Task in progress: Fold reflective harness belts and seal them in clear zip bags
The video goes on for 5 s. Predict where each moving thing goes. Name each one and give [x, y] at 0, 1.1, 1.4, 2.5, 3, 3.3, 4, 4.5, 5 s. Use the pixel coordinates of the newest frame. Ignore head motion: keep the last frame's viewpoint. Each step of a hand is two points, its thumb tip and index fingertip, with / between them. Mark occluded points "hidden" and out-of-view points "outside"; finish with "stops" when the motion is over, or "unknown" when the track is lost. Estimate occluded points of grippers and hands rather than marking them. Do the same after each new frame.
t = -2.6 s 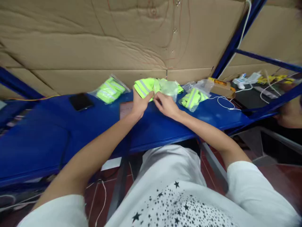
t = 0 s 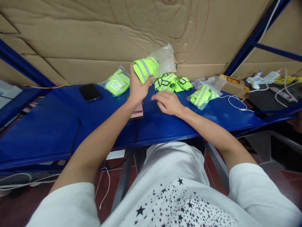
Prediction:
folded neon reflective harness belt: hidden [160, 86] [160, 87] [161, 93] [163, 93] [162, 92] [164, 91] [166, 90] [163, 92]
clear zip bag: hidden [173, 85] [176, 85] [173, 96] [172, 95] [169, 94] stops
right hand: [160, 100]/[151, 99] [168, 84]/[166, 82] [168, 88]/[164, 83] [161, 101]/[162, 81] [166, 83]/[168, 87] [169, 87]/[167, 87] [172, 82]/[170, 85] [169, 84]/[169, 87] [169, 85]/[170, 89]

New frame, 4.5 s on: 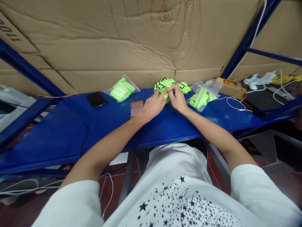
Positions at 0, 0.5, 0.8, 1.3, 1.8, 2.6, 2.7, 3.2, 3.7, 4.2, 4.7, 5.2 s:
left hand: [165, 100]/[167, 90] [165, 100]/[165, 95] [162, 97]/[164, 93] [165, 102]/[169, 99] [163, 103]/[169, 101] [166, 99]/[170, 99] [167, 100]/[171, 100] [164, 97]/[162, 81] [166, 103]/[163, 83] stops
right hand: [168, 88]/[168, 92] [168, 90]/[169, 93] [166, 93]/[166, 95] [165, 107]/[163, 91] [162, 106]/[161, 95] [161, 103]/[162, 93] [161, 104]/[162, 94] [161, 98]/[162, 89] [164, 94]/[165, 91] [164, 94]/[164, 91] [164, 95]/[165, 91] [162, 98]/[166, 86]

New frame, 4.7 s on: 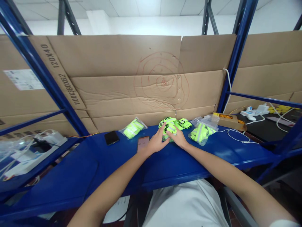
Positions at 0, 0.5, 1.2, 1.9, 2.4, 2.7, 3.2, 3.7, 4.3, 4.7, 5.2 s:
folded neon reflective harness belt: [169, 131] [170, 131] [170, 132] [169, 130] [165, 134] [166, 134] [166, 134] [168, 134] [168, 138] [166, 138] [162, 138]
clear zip bag: [169, 134] [169, 135] [170, 135] [169, 133] [166, 136] [166, 135] [166, 135] [168, 135] [168, 137] [165, 137] [161, 136]
left hand: [169, 138]/[166, 123] [169, 139]/[167, 122] [169, 139]/[168, 122] [170, 136]/[163, 118] [170, 135]/[167, 125] [170, 135]/[167, 123] [171, 136]/[166, 121] [169, 133]/[168, 122] [171, 132]/[170, 127] [169, 129]/[169, 126] [165, 126]/[164, 125]
right hand: [167, 131]/[168, 128] [165, 134]/[169, 124] [170, 131]/[168, 124] [171, 128]/[170, 119] [167, 131]/[162, 128] [167, 131]/[163, 130] [167, 130]/[164, 128] [171, 125]/[168, 124] [169, 128]/[167, 128] [169, 131]/[163, 128] [166, 133]/[164, 126]

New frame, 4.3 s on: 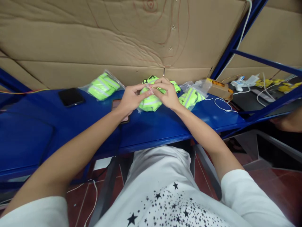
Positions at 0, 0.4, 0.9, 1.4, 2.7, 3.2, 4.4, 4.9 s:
folded neon reflective harness belt: [150, 102] [147, 102] [141, 101] [140, 110] [139, 111] [135, 109] [132, 109] [129, 110]
clear zip bag: [150, 101] [146, 100] [141, 99] [140, 109] [139, 109] [135, 107] [132, 108] [130, 109]
left hand: [154, 93]/[153, 87] [151, 90]/[152, 86] [145, 85]/[145, 84] [145, 95]/[145, 99] [134, 104]/[130, 99] [124, 97]/[125, 98] unknown
right hand: [151, 88]/[149, 89] [151, 92]/[143, 88] [148, 95]/[145, 86] [145, 99]/[147, 102] [149, 102]/[154, 105] [147, 107]/[144, 99] [145, 114]/[139, 109] [140, 117]/[136, 112]

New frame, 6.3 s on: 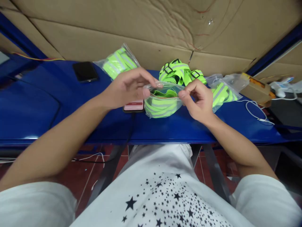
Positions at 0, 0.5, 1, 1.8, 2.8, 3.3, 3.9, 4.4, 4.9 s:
folded neon reflective harness belt: [162, 104] [160, 105] [163, 100] [160, 97] [178, 109] [160, 102] [161, 103] [161, 98] [162, 107]
clear zip bag: [162, 100] [161, 103] [163, 97] [160, 93] [178, 109] [161, 99] [162, 99] [162, 96] [162, 105]
left hand: [153, 95]/[155, 87] [151, 94]/[149, 91] [155, 96]/[158, 74] [156, 91]/[157, 60] [164, 108]/[170, 98] [157, 82]/[155, 84] [157, 83]/[161, 82] [157, 79]/[155, 77] [159, 83]/[158, 82]
right hand: [181, 92]/[184, 98] [178, 108]/[176, 104] [183, 93]/[183, 84] [177, 99]/[176, 88] [182, 95]/[181, 102] [183, 106]/[178, 96] [182, 105]/[184, 94] [185, 91]/[186, 91] [183, 95]/[188, 96]

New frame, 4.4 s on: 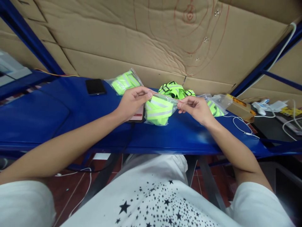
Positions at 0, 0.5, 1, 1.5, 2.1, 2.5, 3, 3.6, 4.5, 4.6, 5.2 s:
folded neon reflective harness belt: [159, 110] [159, 117] [161, 120] [162, 122] [165, 123] [165, 122] [165, 124] [163, 127] [164, 130] [164, 130] [162, 133]
clear zip bag: [159, 108] [159, 116] [161, 117] [163, 119] [165, 120] [165, 119] [165, 121] [163, 125] [163, 128] [163, 128] [161, 131]
left hand: [156, 95]/[154, 94] [158, 99]/[156, 98] [159, 102]/[159, 100] [163, 112]/[165, 102] [164, 124]/[171, 112] [162, 129]/[172, 113] [164, 122]/[170, 109] [167, 110]/[163, 111] [168, 113]/[167, 115] [166, 114]/[168, 115] [163, 114]/[166, 115]
right hand: [177, 105]/[179, 106] [176, 108]/[181, 110] [175, 110]/[177, 110] [175, 111]/[176, 112] [175, 114]/[179, 114] [174, 111]/[174, 111] [173, 112]/[174, 112] [171, 115]/[172, 115] [170, 117]/[170, 117] stops

